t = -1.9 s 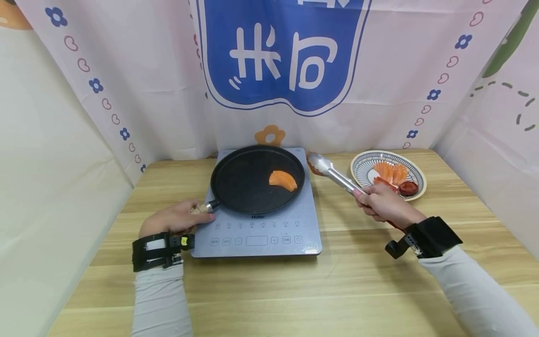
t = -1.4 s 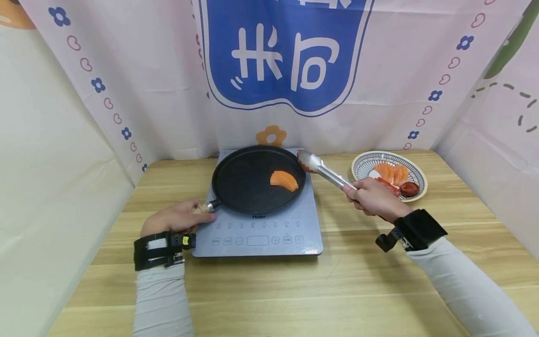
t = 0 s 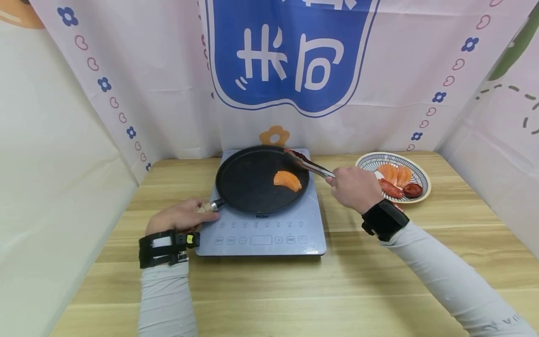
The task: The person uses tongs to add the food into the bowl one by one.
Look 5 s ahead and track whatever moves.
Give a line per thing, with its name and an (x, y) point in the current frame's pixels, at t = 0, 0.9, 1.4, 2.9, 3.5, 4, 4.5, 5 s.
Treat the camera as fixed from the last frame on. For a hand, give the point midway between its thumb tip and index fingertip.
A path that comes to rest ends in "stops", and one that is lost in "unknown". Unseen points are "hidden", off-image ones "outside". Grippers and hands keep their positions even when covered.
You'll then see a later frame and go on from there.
metal tongs with red handle: (321, 170) (314, 170) (313, 172) (329, 176) (339, 182) (346, 184) (356, 188) (369, 193)
right hand: (325, 185) (321, 183) (320, 186) (337, 190) (348, 197) (356, 200) (366, 202) (378, 204)

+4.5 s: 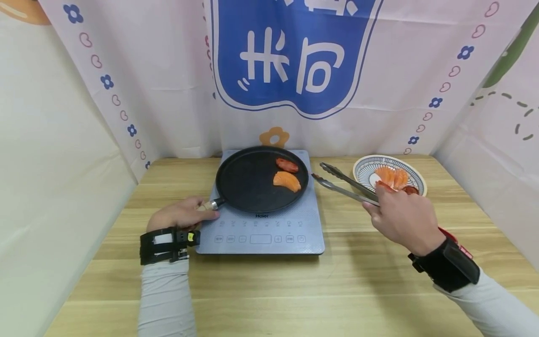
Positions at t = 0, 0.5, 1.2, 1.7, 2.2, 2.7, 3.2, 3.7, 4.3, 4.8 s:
metal tongs with red handle: (355, 189) (368, 194) (384, 197) (392, 198) (399, 198) (403, 200) (410, 199) stops
right hand: (364, 202) (376, 205) (397, 215) (405, 216) (415, 219) (420, 220) (427, 219) (429, 219) (426, 219) (422, 220)

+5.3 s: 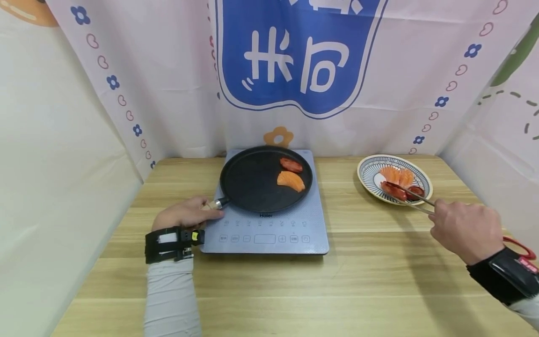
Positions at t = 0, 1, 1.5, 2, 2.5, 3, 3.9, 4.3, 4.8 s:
metal tongs with red handle: (415, 200) (415, 199) (416, 200) (416, 199) (415, 199) (408, 197) (402, 195) (400, 194) (399, 190)
reddish-brown chicken wing: (393, 191) (393, 189) (393, 188) (394, 185) (392, 182) (387, 180) (381, 179) (379, 176) (377, 172)
right hand: (431, 222) (425, 221) (426, 219) (420, 217) (417, 214) (412, 213) (406, 209) stops

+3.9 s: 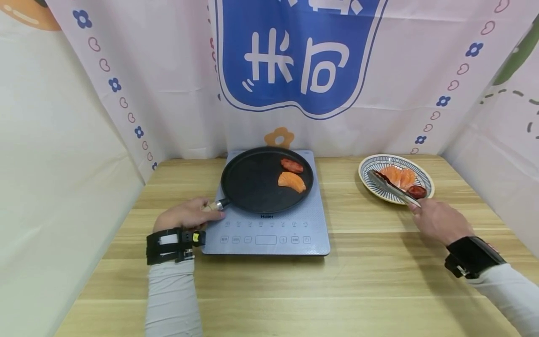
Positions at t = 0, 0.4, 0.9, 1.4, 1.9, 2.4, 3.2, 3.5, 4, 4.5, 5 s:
metal tongs with red handle: (403, 196) (402, 194) (400, 190) (397, 190) (390, 191) (388, 190) (373, 188) (369, 188) (362, 188) (356, 188) (348, 189)
reddish-brown chicken wing: (382, 179) (380, 176) (378, 172) (373, 171) (366, 172) (364, 170) (349, 170) (345, 170) (337, 170) (332, 172) (324, 173)
right hand: (407, 209) (406, 210) (405, 208) (401, 206) (395, 206) (393, 207) (381, 209) (378, 208) (372, 208) (366, 210) (359, 208)

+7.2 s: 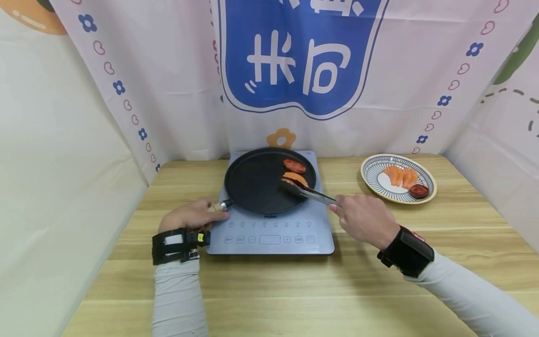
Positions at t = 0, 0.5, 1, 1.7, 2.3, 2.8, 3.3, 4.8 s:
reddish-brown chicken wing: (293, 184) (291, 185) (290, 186) (289, 189) (288, 192) stops

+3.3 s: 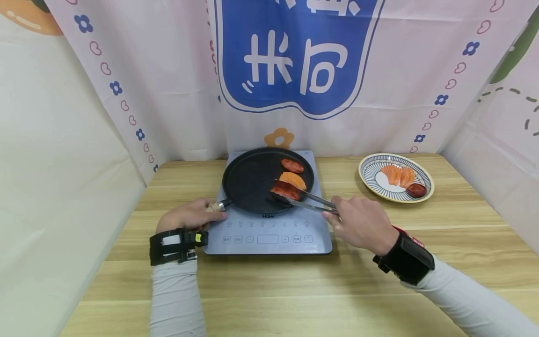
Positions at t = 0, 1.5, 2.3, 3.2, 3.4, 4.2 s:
metal tongs with red handle: (313, 201) (321, 202) (331, 194) (345, 191) (349, 190) (364, 186)
right hand: (321, 213) (332, 216) (343, 214) (352, 204) (358, 205) (370, 197)

